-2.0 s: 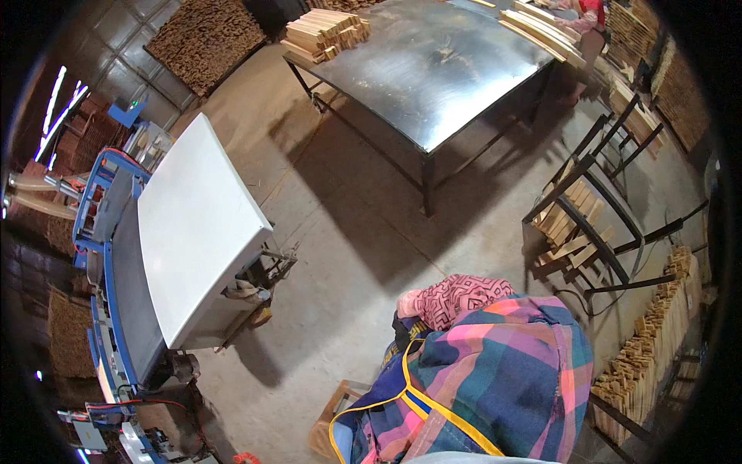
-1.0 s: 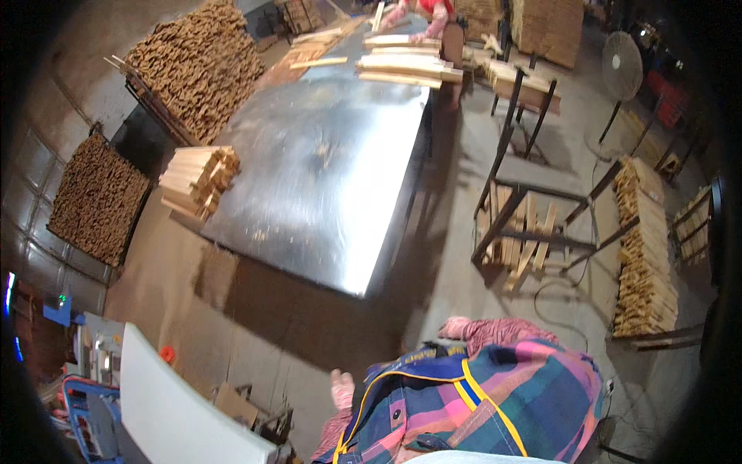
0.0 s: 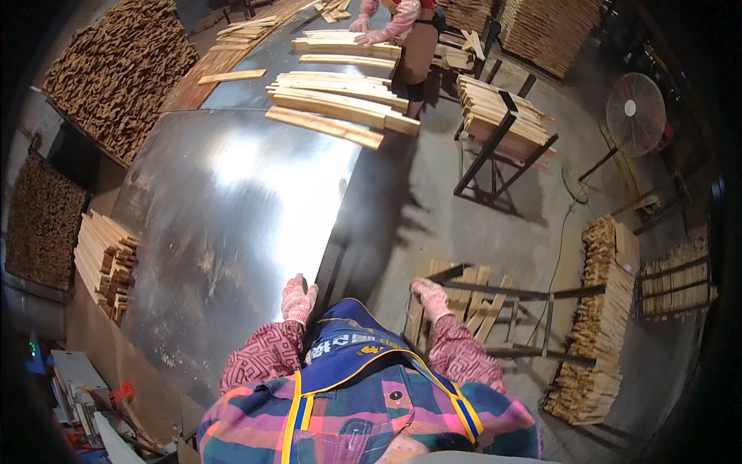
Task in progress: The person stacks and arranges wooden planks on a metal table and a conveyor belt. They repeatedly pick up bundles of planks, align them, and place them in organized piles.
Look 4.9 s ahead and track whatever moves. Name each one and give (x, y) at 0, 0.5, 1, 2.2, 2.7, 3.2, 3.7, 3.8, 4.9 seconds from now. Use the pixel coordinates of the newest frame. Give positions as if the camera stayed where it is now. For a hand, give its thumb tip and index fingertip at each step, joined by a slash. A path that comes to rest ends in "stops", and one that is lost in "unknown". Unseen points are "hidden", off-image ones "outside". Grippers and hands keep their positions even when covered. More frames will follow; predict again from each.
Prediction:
single wooden plank: (325, 126) (325, 126) (336, 112) (365, 205) (480, 312) (427, 288) (427, 288) hidden hidden
left hand: (315, 288)/(298, 276) (346, 144)/(326, 153) (357, 118)/(337, 127) (380, 176)/(361, 215) (481, 315)/(479, 318) (457, 281)/(450, 287) (382, 205)/(375, 212) (358, 176)/(350, 186) (353, 127)/(335, 136)
right hand: (414, 285)/(416, 280) (461, 190)/(461, 190) (425, 89)/(425, 91) (413, 143)/(398, 155) (464, 183)/(449, 188) (447, 179)/(435, 180) (413, 135)/(401, 143) (403, 119)/(391, 127) (351, 78)/(366, 79)

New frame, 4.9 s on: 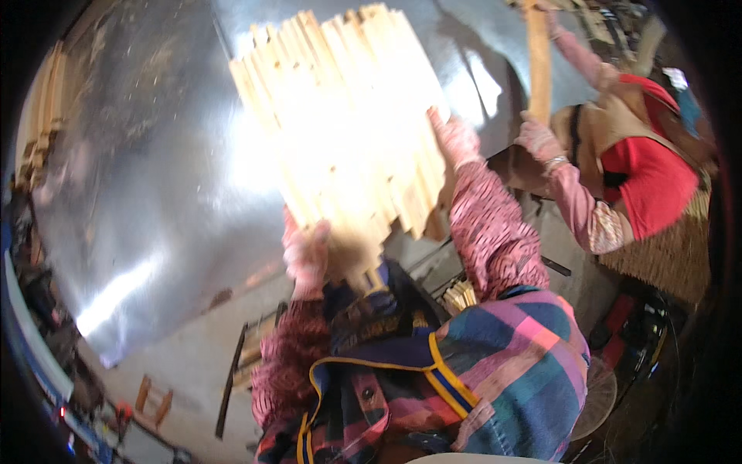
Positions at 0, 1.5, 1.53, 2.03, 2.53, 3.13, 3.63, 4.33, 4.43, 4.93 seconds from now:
wide bundle of pale planks: (342, 139) (118, 285) stops
left hand: (320, 224)/(294, 200) (201, 286)/(165, 279) (212, 280)/(176, 272) (266, 241)/(238, 227) (256, 245)/(239, 231) (261, 208)/(248, 189) (278, 252)/(264, 225) (289, 211)/(269, 189) (315, 165)/(295, 140) (486, 9)/outside
right hand: (428, 112)/(449, 126) (260, 296)/(262, 277) (265, 293)/(268, 276) (317, 238)/(320, 227) (468, 227)/(482, 238) (390, 270)/(389, 270) (376, 250)/(373, 241) (438, 166)/(441, 158) (468, 122)/(469, 117) (533, 40)/(536, 41)

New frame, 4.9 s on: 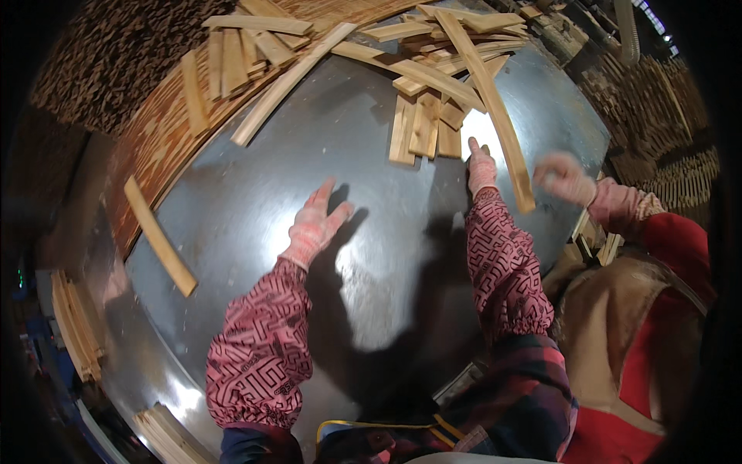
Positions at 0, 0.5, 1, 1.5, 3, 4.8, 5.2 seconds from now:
bunch of wooden planks: (425, 104) (432, 121) (318, 253) (258, 358) (224, 351) (232, 375) (233, 379)
left hand: (349, 209)/(327, 181) (430, 110)/(418, 94) (311, 328)/(308, 289) (277, 403)/(269, 389) (223, 345)/(217, 324) (236, 399)/(231, 388) (261, 405)/(237, 388)
right hand: (464, 151)/(470, 144) (472, 127)/(476, 104) (359, 284)/(363, 266) (286, 375)/(289, 360) (273, 348)/(275, 320) (290, 384)/(291, 349) (271, 403)/(273, 386)

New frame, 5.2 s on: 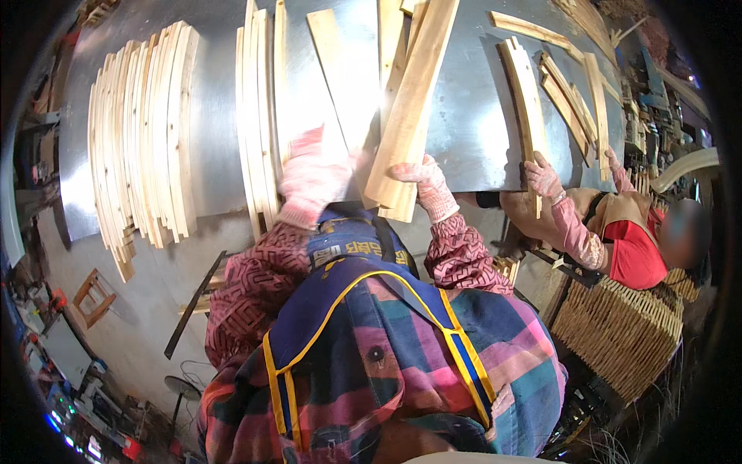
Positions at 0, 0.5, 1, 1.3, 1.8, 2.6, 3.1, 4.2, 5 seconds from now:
bunch of wooden planks: (371, 104) (307, 111) (276, 105) (288, 84) (285, 72) (285, 72) (285, 72) (290, 104) (286, 107)
small bundle of wooden planks: (524, 104) (524, 104) (524, 104) (524, 104) (524, 104) (524, 104) (524, 104) (524, 104) (474, 105)
flat tan plank: outside outside outside outside outside outside outside (344, 59) hidden
short wooden plank: hidden hidden hidden hidden (230, 15) outside outside hidden hidden
left hand: (352, 168)/(323, 129) (236, 163)/(229, 145) (282, 164)/(261, 149) (286, 134)/(263, 126) (235, 73)/(232, 81) outside outside (281, 115)/(249, 103) (137, 157)/(124, 165)
right hand: (394, 168)/(391, 155) (342, 164)/(371, 120) (400, 120)/(432, 105) (318, 117)/(333, 105) outside outside outside (338, 107)/(340, 93) (513, 107)/(526, 116)

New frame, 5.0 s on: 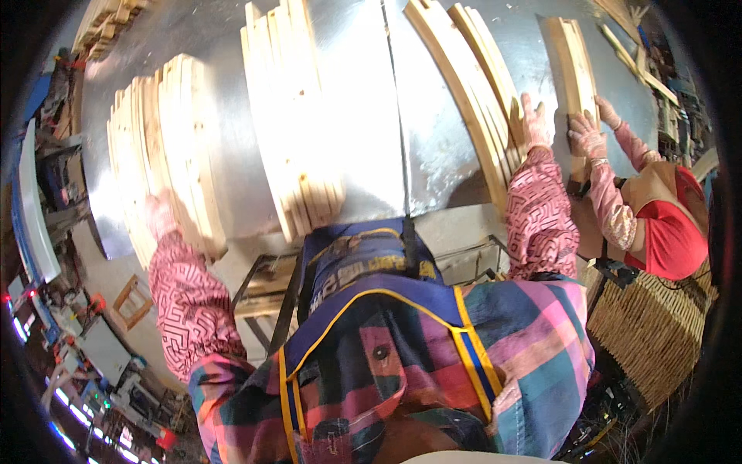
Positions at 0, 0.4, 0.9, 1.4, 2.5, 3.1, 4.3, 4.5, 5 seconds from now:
bunch of wooden planks: (290, 122) (290, 122) (321, 143) (254, 11) (274, 132) (313, 119) stops
small bundle of wooden planks: (478, 93) (378, 97) (387, 133) (333, 0) (329, 111) (288, 128) hidden hidden hidden
narrow bundle of pale planks: (575, 87) (575, 87) (575, 87) (575, 87) (575, 87) (513, 70) (398, 80) (438, 100) (466, 83)
single wooden plank: hidden hidden hidden hidden hidden (201, 181) (286, 378) (324, 363) (307, 295)
left hand: (159, 181)/(150, 188) (227, 93)/(217, 88) (262, 80)/(266, 75) (139, 55)/(142, 31) (186, 192)/(172, 188) (231, 214)/(221, 217) (311, 371)/(311, 371) (343, 351)/(346, 352) (335, 290)/(341, 287)
right hand: (516, 92)/(535, 99) (406, 80)/(419, 90) (371, 55)/(391, 64) outside (314, 131)/(331, 122) (496, 98)/(533, 84) (387, 120)/(414, 84) (416, 132)/(445, 102) (450, 115)/(479, 89)

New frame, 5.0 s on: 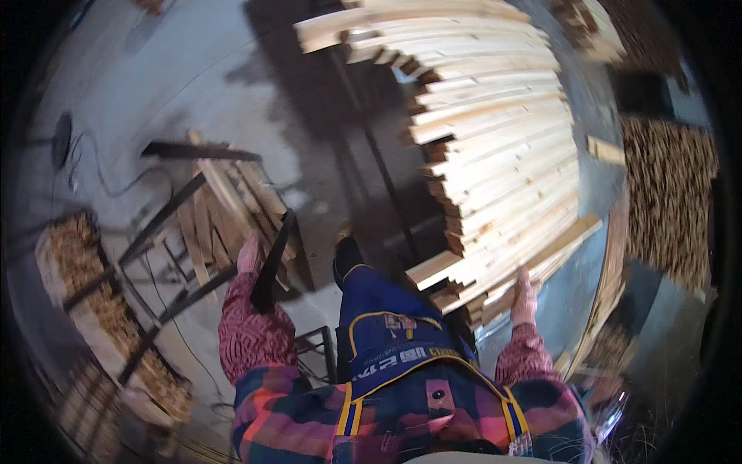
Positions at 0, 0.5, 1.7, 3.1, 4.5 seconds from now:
wide bundle of pale planks: (464, 58) (464, 58) (464, 58) (448, 28) (512, 122)
narrow bundle of pale planks: (527, 269) (525, 259) (507, 268) stops
left hand: (256, 237)/(258, 241) (310, 225)/(305, 217) (391, 25)/(378, 19) outside (516, 55)/(505, 70)
right hand: (522, 272)/(533, 280) (513, 265)/(527, 286) (404, 271)/(416, 297) (462, 76)/(462, 112) (453, 218)/(438, 220)

